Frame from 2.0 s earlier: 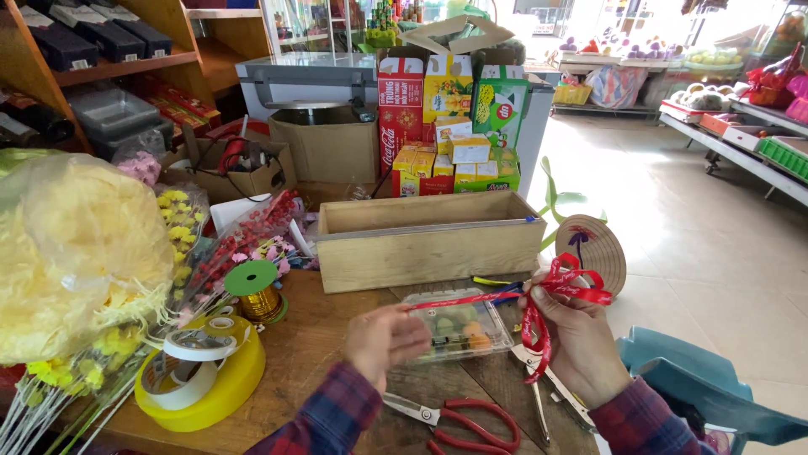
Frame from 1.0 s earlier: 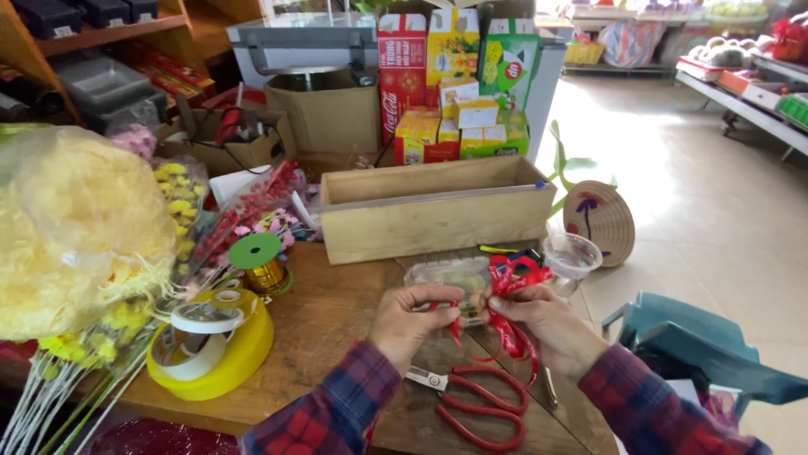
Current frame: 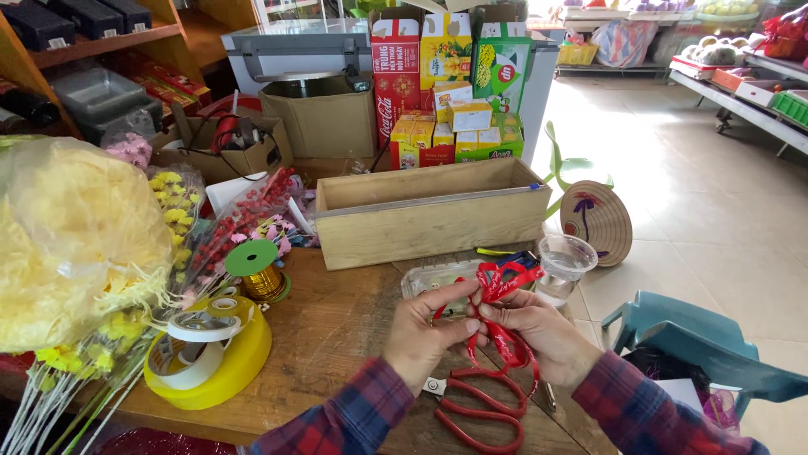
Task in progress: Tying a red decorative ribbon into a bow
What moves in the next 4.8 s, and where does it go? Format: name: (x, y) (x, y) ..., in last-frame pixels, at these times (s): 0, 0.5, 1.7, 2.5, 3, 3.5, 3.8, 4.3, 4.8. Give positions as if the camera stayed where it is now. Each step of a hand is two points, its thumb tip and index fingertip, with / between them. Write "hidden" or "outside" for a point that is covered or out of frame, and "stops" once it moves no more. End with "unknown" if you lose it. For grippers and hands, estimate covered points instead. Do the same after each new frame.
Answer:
red printed ribbon: (492, 303) (493, 317) (505, 300) (496, 299) (497, 296) (494, 300) (516, 280) (558, 256) (548, 270)
left hand: (482, 327)/(478, 284) (455, 326)/(476, 298) (453, 318)/(464, 289) (482, 324)/(485, 273) (482, 332)/(485, 275) (476, 333)/(490, 276) (482, 328)/(489, 306) (465, 315)/(495, 321) (417, 254)/(436, 250)
right hand: (484, 309)/(474, 300) (488, 318)/(476, 316) (489, 305)/(481, 300) (488, 305)/(476, 299) (487, 305)/(474, 298) (485, 309)/(478, 299) (508, 281)/(502, 275) (553, 251)/(555, 239) (532, 271)/(531, 259)

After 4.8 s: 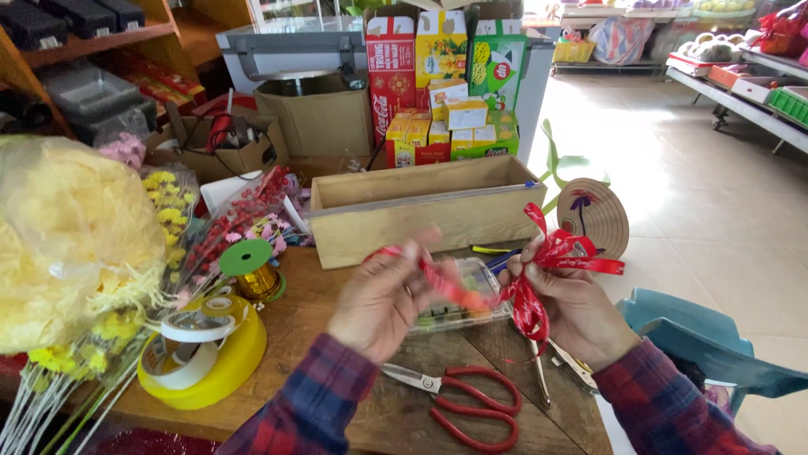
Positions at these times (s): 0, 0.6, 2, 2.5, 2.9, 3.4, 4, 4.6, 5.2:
red printed ribbon: (543, 267) (501, 298) (489, 298) (489, 298) (484, 299) (500, 300) (517, 280) (489, 298) (485, 299)
left hand: (413, 252)/(432, 248) (446, 304)/(425, 301) (468, 321)/(469, 274) (475, 327)/(473, 274) (474, 331)/(472, 278) (429, 304)/(445, 309) (442, 296)/(447, 279) (461, 321)/(463, 281) (466, 326)/(467, 279)
right hand: (528, 268)/(526, 256) (487, 303)/(480, 294) (480, 305)/(469, 299) (482, 304)/(467, 301) (475, 307)/(467, 289) (503, 304)/(494, 309) (503, 285)/(498, 274) (479, 307)/(472, 298) (476, 310)/(462, 303)

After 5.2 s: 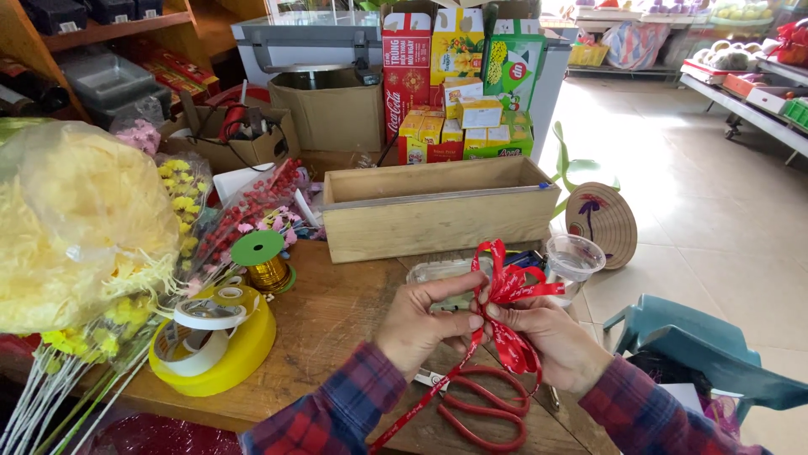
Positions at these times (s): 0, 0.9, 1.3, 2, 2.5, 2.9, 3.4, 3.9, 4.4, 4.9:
red printed ribbon: (500, 300) (512, 293) (551, 267) (568, 259) (543, 283) (512, 300) (494, 306) (495, 309) (497, 305) (477, 306)
left hand: (481, 326)/(482, 279) (459, 323)/(467, 274) (494, 396)/(499, 388) (420, 273)/(438, 280) (404, 270)/(416, 265) (446, 302)/(441, 289) (470, 326)/(471, 289) (477, 326)/(476, 288) (471, 324)/(467, 283) (488, 318)/(462, 309)
right hand: (490, 310)/(475, 303) (499, 297)/(494, 284) (538, 270)/(537, 262) (559, 257)/(559, 247) (528, 284)/(528, 275) (496, 311)/(492, 300) (487, 317)/(475, 309) (485, 318)/(473, 308) (484, 312)/(475, 295) (476, 316)/(478, 290)

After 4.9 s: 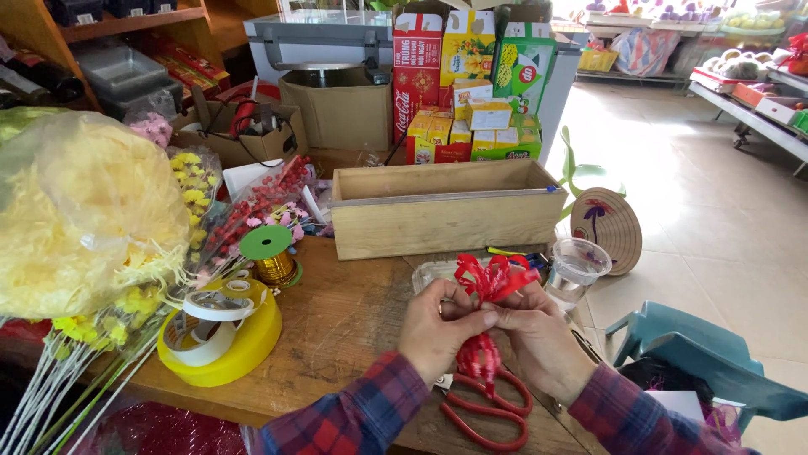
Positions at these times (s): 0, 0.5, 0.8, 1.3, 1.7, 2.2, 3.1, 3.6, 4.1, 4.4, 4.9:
red printed ribbon: (484, 306) (479, 293) (403, 290) (385, 284) (406, 297) (415, 318) (384, 280) (409, 284) (390, 272) (425, 292) (444, 315)
red-handled scissors: (473, 399) (473, 399) (473, 399) (482, 369) (467, 362) (481, 336) (473, 363) (448, 386) (469, 386) stops
left hand: (495, 318)/(469, 308) (469, 308)/(471, 311) (408, 294)/(400, 290) (385, 288)/(376, 287) (412, 300)/(401, 299) (421, 328)/(418, 315) (386, 286)/(379, 285) (409, 292)/(402, 287) (386, 282)/(386, 273) (422, 303)/(420, 293) (448, 324)/(434, 316)
right hand: (482, 315)/(485, 289) (480, 305)/(492, 271) (478, 398)/(476, 367) (507, 389)/(493, 360) (459, 386)/(469, 343) (492, 360)/(490, 312) (469, 388)/(463, 339) (458, 411)/(448, 356) (453, 323)/(443, 316) (448, 314)/(447, 315) (477, 288)/(462, 284)

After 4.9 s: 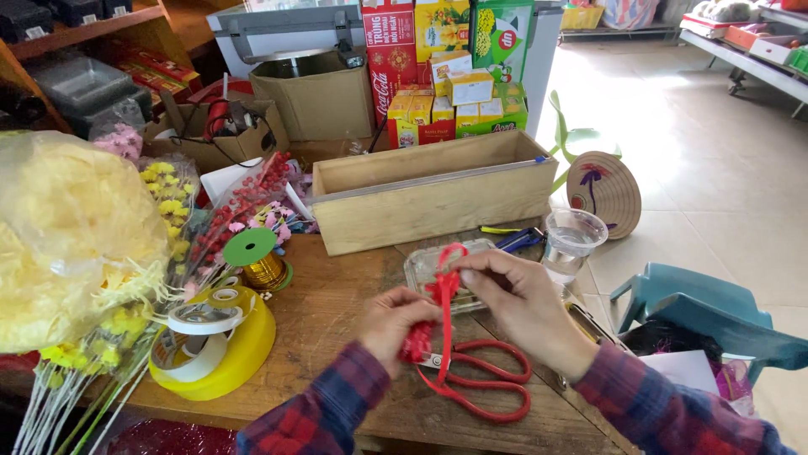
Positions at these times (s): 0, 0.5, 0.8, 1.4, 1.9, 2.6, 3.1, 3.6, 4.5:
red printed ribbon: (437, 306) (436, 294) (435, 289) (439, 288) (436, 289) (440, 292) (445, 290) (447, 292) (471, 315)
left hand: (443, 313)/(428, 307) (442, 298)/(428, 295) (441, 298)/(429, 291) (448, 296)/(436, 294) (446, 296)/(434, 295) (448, 297)/(437, 294) (454, 299)/(444, 293) (457, 303)/(448, 297) (467, 322)/(471, 309)
right hand: (466, 276)/(451, 273) (450, 304)/(444, 296) (447, 309)/(447, 307) (457, 304)/(455, 292) (464, 294)/(459, 279) (467, 299)/(452, 293) (463, 297)/(480, 274) (460, 298)/(484, 273) (467, 314)/(458, 312)

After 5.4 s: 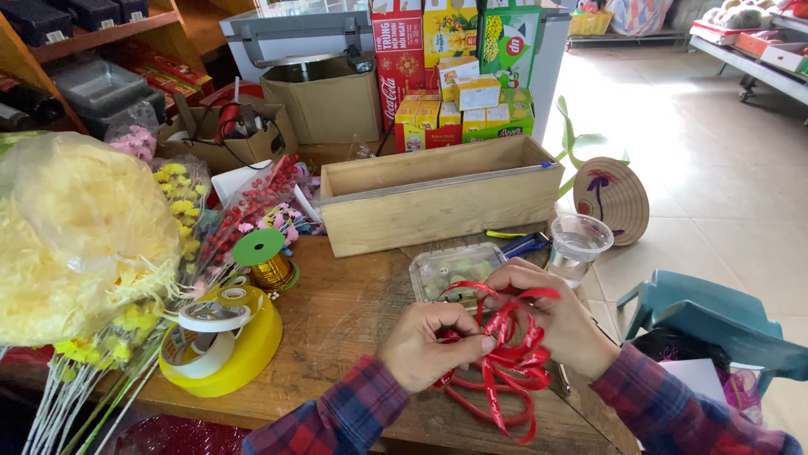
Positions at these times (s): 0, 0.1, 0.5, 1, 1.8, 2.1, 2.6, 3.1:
red printed ribbon: (502, 344) (500, 346) (489, 327) (473, 344) (475, 385) (480, 389) (472, 386) (464, 389)
left hand: (493, 342)/(478, 353) (487, 339)/(471, 351) (472, 325)/(455, 334) (469, 322)/(450, 328) (484, 373)/(464, 364) (491, 382)/(471, 374) (486, 382)/(466, 371) (480, 381)/(463, 371)
right hand: (491, 315)/(484, 306) (497, 314)/(486, 307) (490, 309)/(474, 275) (480, 316)/(472, 307) (497, 313)/(486, 315) (491, 331)/(494, 328) (485, 330)/(502, 333) (482, 355)/(480, 364)

